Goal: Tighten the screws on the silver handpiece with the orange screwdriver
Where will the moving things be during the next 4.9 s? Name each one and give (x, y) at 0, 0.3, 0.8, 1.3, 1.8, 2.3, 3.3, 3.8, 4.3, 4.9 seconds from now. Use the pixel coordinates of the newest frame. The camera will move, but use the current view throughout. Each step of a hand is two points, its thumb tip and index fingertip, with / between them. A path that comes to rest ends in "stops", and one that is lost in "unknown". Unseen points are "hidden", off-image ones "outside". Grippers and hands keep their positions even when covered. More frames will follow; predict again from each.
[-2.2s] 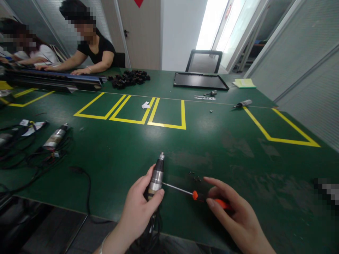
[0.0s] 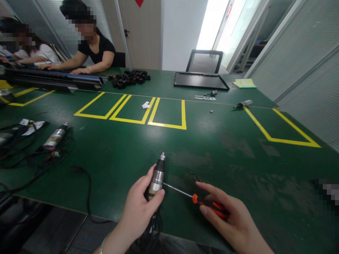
orange and black screwdriver: (198, 200) (198, 200) (198, 201) (198, 197) (198, 194) (198, 194) (199, 196) (199, 191) (198, 193) (199, 196)
right hand: (202, 203)/(196, 184) (204, 201)/(195, 183) (205, 203)/(199, 184) (209, 197)/(202, 179) (203, 201)/(201, 192) (211, 194)/(200, 191) (209, 200)/(202, 192) (209, 196)/(204, 183) (211, 193)/(202, 185) (207, 200)/(201, 196)

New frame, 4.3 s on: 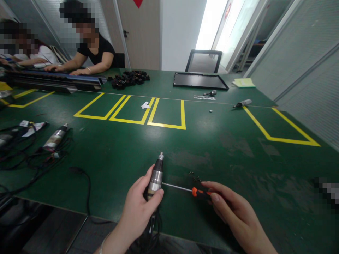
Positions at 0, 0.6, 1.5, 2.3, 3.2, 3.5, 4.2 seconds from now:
orange and black screwdriver: (198, 193) (198, 196) (197, 197) (197, 198) (197, 198) (197, 197) (197, 201)
right hand: (209, 192)/(201, 185) (206, 200)/(200, 196) (205, 195)/(195, 191) (204, 200)/(197, 185) (206, 196)/(197, 183) (203, 200)/(199, 182) (202, 197)/(194, 187)

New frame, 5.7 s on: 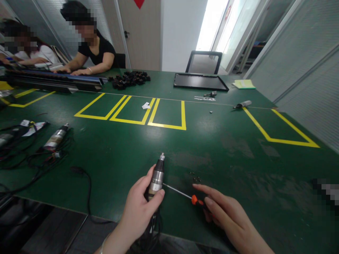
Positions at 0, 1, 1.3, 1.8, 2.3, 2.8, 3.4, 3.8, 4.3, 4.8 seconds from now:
right hand: (205, 195)/(192, 185) (205, 200)/(197, 183) (203, 202)/(197, 183) (204, 202)/(195, 187) (203, 204)/(196, 183) (205, 201)/(198, 184) (205, 198)/(193, 182) (205, 202)/(199, 184) (201, 202)/(195, 185) (198, 203)/(191, 193)

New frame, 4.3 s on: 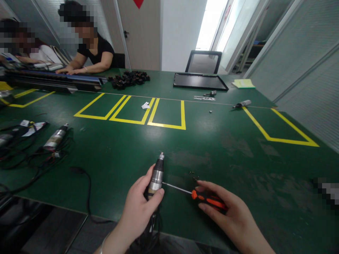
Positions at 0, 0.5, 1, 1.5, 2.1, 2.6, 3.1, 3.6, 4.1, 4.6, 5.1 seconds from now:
right hand: (200, 201)/(195, 185) (198, 202)/(191, 193) (203, 200)/(198, 190) (206, 196)/(193, 191) (202, 203)/(195, 189) (205, 200)/(196, 185) (201, 202)/(193, 184) (204, 200)/(198, 182) (207, 197)/(194, 179) (205, 201)/(198, 181) (205, 196)/(192, 183)

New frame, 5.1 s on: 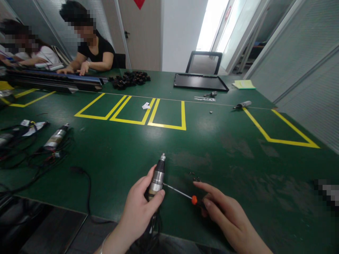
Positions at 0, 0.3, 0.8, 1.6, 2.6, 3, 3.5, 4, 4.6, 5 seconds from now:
right hand: (205, 197)/(193, 184) (205, 199)/(192, 184) (205, 203)/(199, 184) (204, 199)/(197, 181) (202, 202)/(199, 202) (200, 200)/(198, 203) (200, 200)/(198, 200) (201, 200)/(196, 195) (202, 202)/(200, 198) (202, 198)/(195, 194)

